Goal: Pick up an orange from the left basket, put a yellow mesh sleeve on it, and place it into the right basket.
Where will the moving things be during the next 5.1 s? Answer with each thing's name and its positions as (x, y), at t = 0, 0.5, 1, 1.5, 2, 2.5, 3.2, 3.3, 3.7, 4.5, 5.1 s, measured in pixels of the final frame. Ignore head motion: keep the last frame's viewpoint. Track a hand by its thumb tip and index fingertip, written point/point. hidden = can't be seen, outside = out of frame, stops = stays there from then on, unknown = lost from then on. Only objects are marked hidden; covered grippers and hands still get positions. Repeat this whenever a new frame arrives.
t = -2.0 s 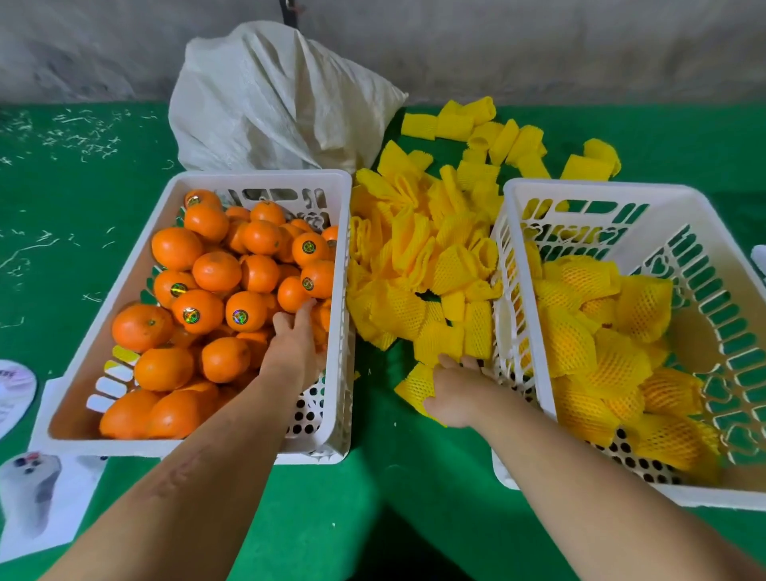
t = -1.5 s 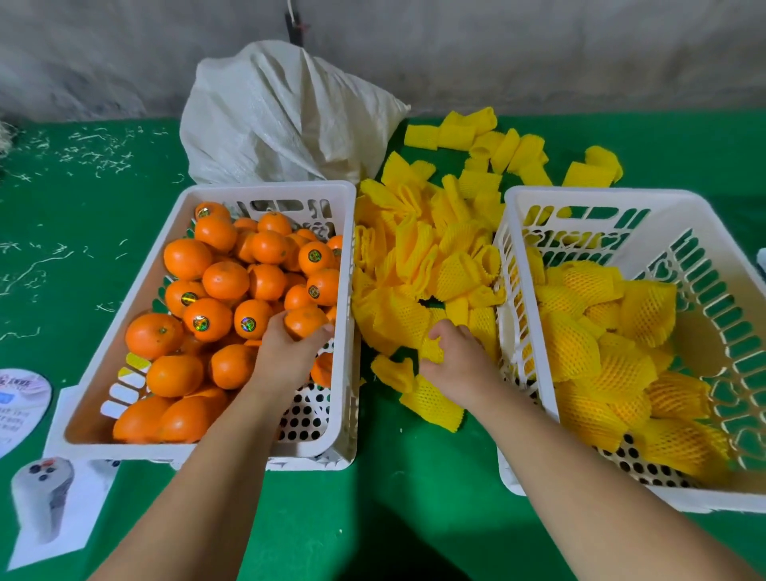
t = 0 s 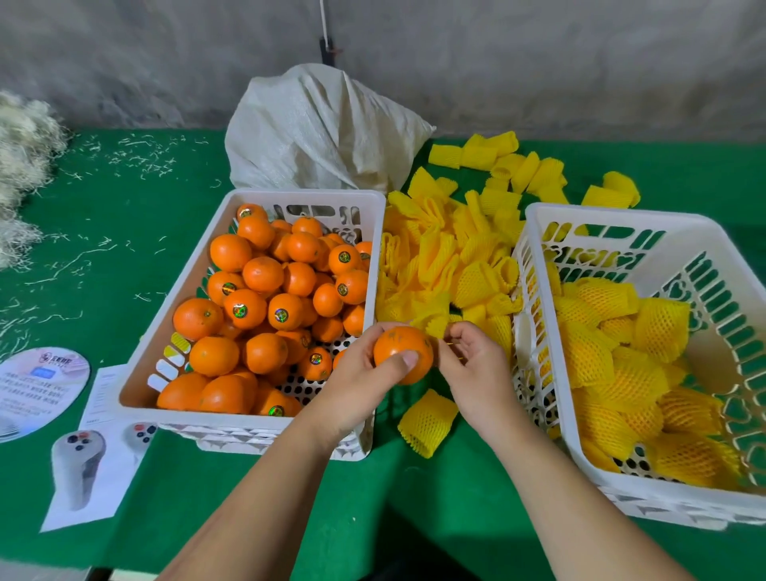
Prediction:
orange: (403, 353) (395, 333) (405, 327) (390, 326) (387, 319) (394, 324) (510, 317) (569, 307) (648, 332) (626, 327) (626, 327)
yellow mesh sleeve: (431, 321) (431, 314) (412, 304) (395, 315) (391, 318) (397, 326) (508, 316) (568, 305) (643, 329) (624, 333) (624, 333)
left hand: (416, 352)/(415, 327) (410, 328)/(391, 300) (424, 348)/(398, 298) (401, 340)/(371, 307) (406, 338)/(374, 302) (403, 340)/(369, 303) (415, 347)/(396, 301) (381, 328)/(363, 297) (367, 345)/(352, 315) (349, 378)/(345, 350) (430, 331)/(418, 310)
right hand: (432, 341)/(430, 339) (429, 357)/(427, 346) (436, 350)/(440, 332) (405, 375)/(413, 357) (434, 357)/(436, 342) (426, 368)/(426, 352) (473, 329)/(543, 290) (527, 321)/(588, 296) (562, 331)/(638, 330) (467, 314)/(468, 316) (459, 335)/(453, 309)

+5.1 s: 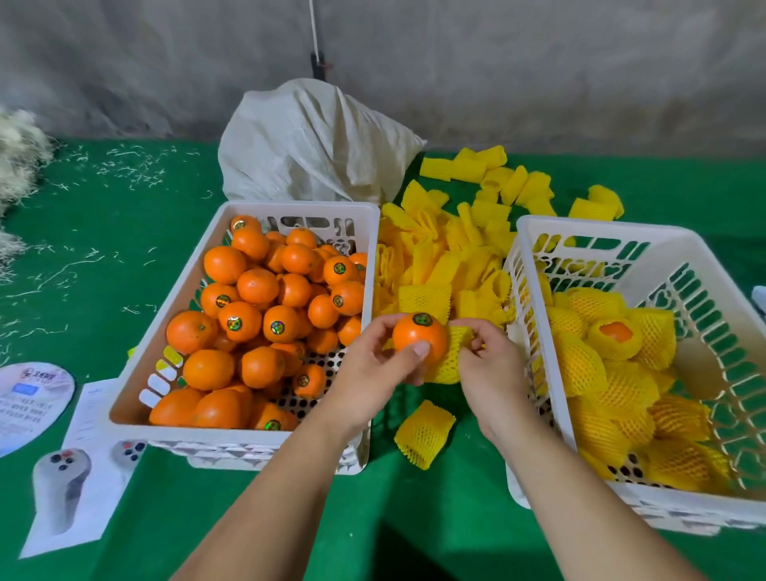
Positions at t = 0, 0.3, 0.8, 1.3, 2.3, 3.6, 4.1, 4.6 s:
orange: (420, 339) (426, 355) (433, 381) (417, 345) (420, 339) (562, 310) (611, 329) (611, 329)
yellow mesh sleeve: (448, 355) (458, 332) (451, 320) (434, 324) (430, 330) (561, 312) (608, 328) (608, 328)
left hand: (429, 342)/(416, 321) (433, 368)/(431, 329) (440, 373)/(448, 342) (427, 348)/(421, 318) (422, 358)/(414, 314) (377, 332)/(371, 307) unknown
right hand: (456, 345)/(450, 319) (465, 334)/(477, 330) (446, 330)/(460, 332) (441, 370)/(437, 355) (433, 367)/(430, 346) (521, 302)/(594, 285) (491, 346)/(515, 293) (416, 458)/(418, 430)

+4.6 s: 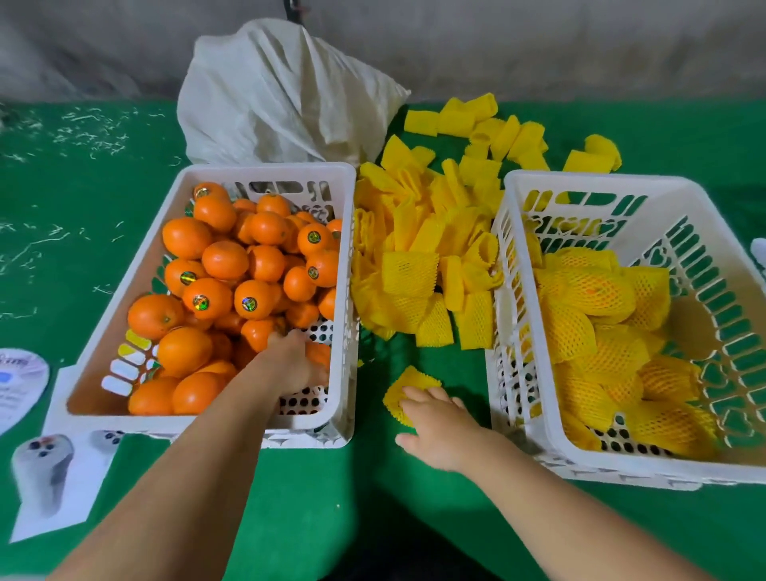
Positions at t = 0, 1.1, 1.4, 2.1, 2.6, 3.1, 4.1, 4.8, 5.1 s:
orange: (314, 357) (407, 323) (387, 314) (398, 317) (380, 300) (391, 302) hidden (544, 269) (544, 269)
yellow mesh sleeve: (409, 393) (438, 310) (398, 298) (403, 304) (389, 294) (396, 296) (544, 265) stops
orange: hidden hidden hidden hidden hidden hidden hidden (296, 359) (301, 312)
yellow mesh sleeve: (409, 273) (409, 273) (409, 273) (409, 273) (409, 273) (409, 273) (409, 273) (419, 265) (390, 291)
left hand: (322, 366)/(302, 341) (420, 337)/(401, 297) (404, 324)/(385, 285) (413, 332)/(397, 298) (382, 312)/(390, 290) (409, 333)/(377, 286) (328, 365)/(319, 331) (294, 366)/(283, 340) (285, 275)/(308, 280)
right hand: (399, 432)/(402, 402) (438, 299)/(435, 292) (410, 338)/(409, 311) (431, 343)/(434, 316) (416, 345)/(415, 325) (419, 337)/(455, 291) (498, 280)/(577, 228) (392, 312)/(398, 280) (395, 286)/(413, 255)

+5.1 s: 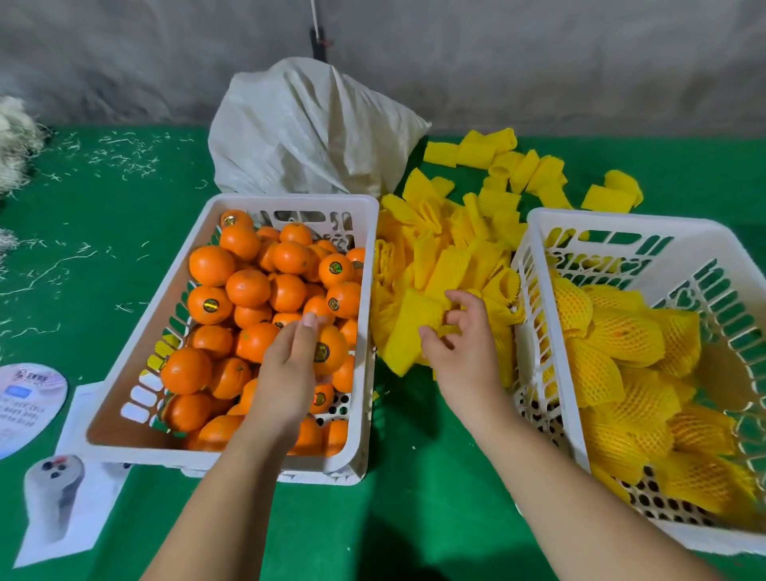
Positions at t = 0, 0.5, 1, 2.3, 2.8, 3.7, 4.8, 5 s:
orange: (324, 349) (389, 369) (389, 388) (395, 363) (414, 365) (414, 363) (675, 500) (675, 500)
yellow mesh sleeve: (413, 329) (419, 358) (452, 359) (420, 361) (419, 355) (413, 363) (676, 498) (676, 498)
left hand: (311, 312)/(332, 316) (394, 353)/(399, 331) (391, 368)/(421, 367) (405, 381)/(396, 345) (423, 398)/(410, 345) (427, 397)/(398, 332) unknown
right hand: (418, 324)/(438, 295) (426, 368)/(423, 354) (450, 359)/(462, 365) (409, 411)/(412, 401) (444, 394)/(431, 368) (399, 400)/(428, 332) (521, 369)/(576, 315) (498, 381)/(517, 323)

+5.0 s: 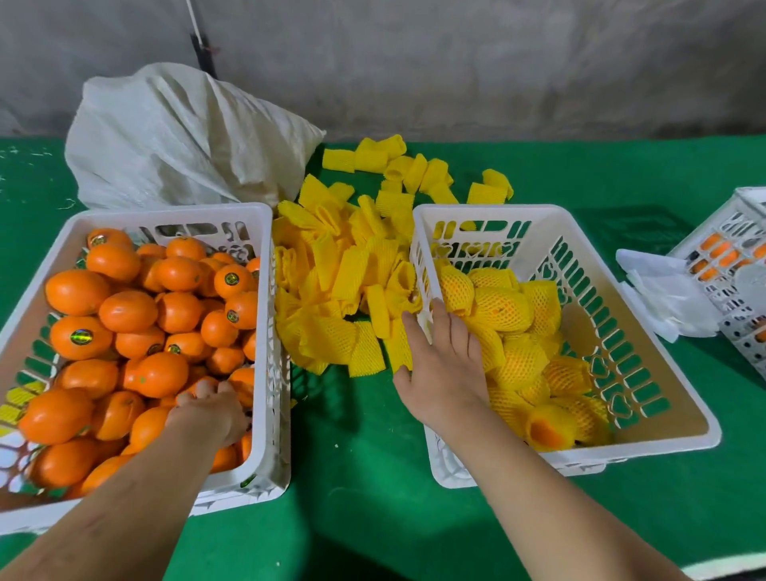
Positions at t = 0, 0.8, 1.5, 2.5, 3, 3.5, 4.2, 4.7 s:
orange: hidden (217, 386) (326, 350) (325, 350) (314, 340) (321, 337) (303, 336) (311, 334)
yellow mesh sleeve: (399, 345) (394, 322) (364, 338) (350, 319) (324, 307) (332, 317) (307, 321) (315, 330)
left hand: (247, 414)/(222, 382) (239, 430)/(229, 392) (346, 368)/(320, 322) (345, 354)/(323, 319) (337, 356)/(310, 314) (334, 359)/(314, 308) (319, 349)/(301, 317) (331, 358)/(300, 308)
right hand: (399, 363)/(410, 307) (387, 351)/(382, 344) (369, 331)/(378, 330) (368, 364)/(357, 346) (368, 329)/(355, 320) (339, 357)/(348, 331) (349, 349)/(346, 334) (348, 373)/(348, 363)

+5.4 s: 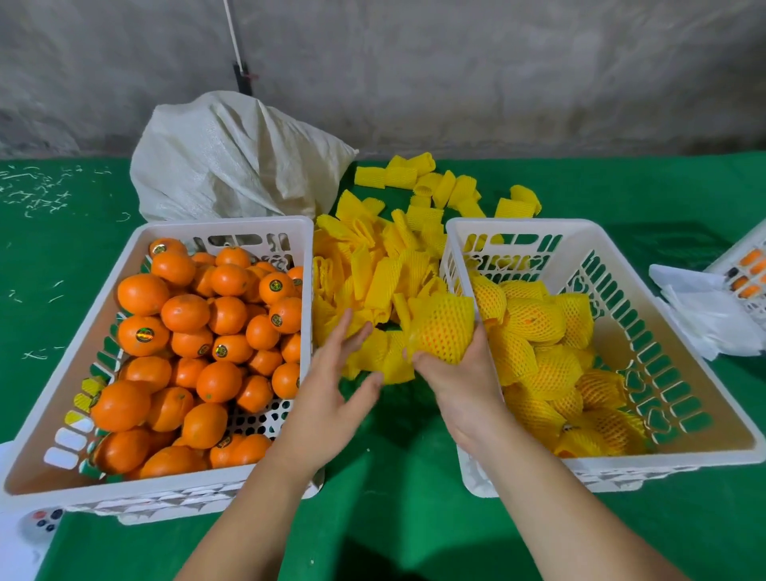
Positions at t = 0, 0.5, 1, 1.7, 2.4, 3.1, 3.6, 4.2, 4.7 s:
orange: (442, 328) (598, 351) stops
yellow mesh sleeve: (442, 327) (599, 352) stops
orange: hidden hidden (277, 380) (366, 332) (368, 356) (351, 354) (355, 347) (374, 354) (365, 339)
yellow mesh sleeve: hidden hidden (427, 303) (364, 300) (405, 316) (363, 310) (366, 309) (373, 318) (365, 321)
right hand: (408, 352)/(459, 305) (457, 317)/(530, 285) (423, 361)/(427, 338) (390, 309)/(391, 304) (403, 330)/(398, 331) (372, 348)/(377, 309) (404, 329)/(398, 323) (402, 335)/(396, 323) (385, 348)/(384, 318)

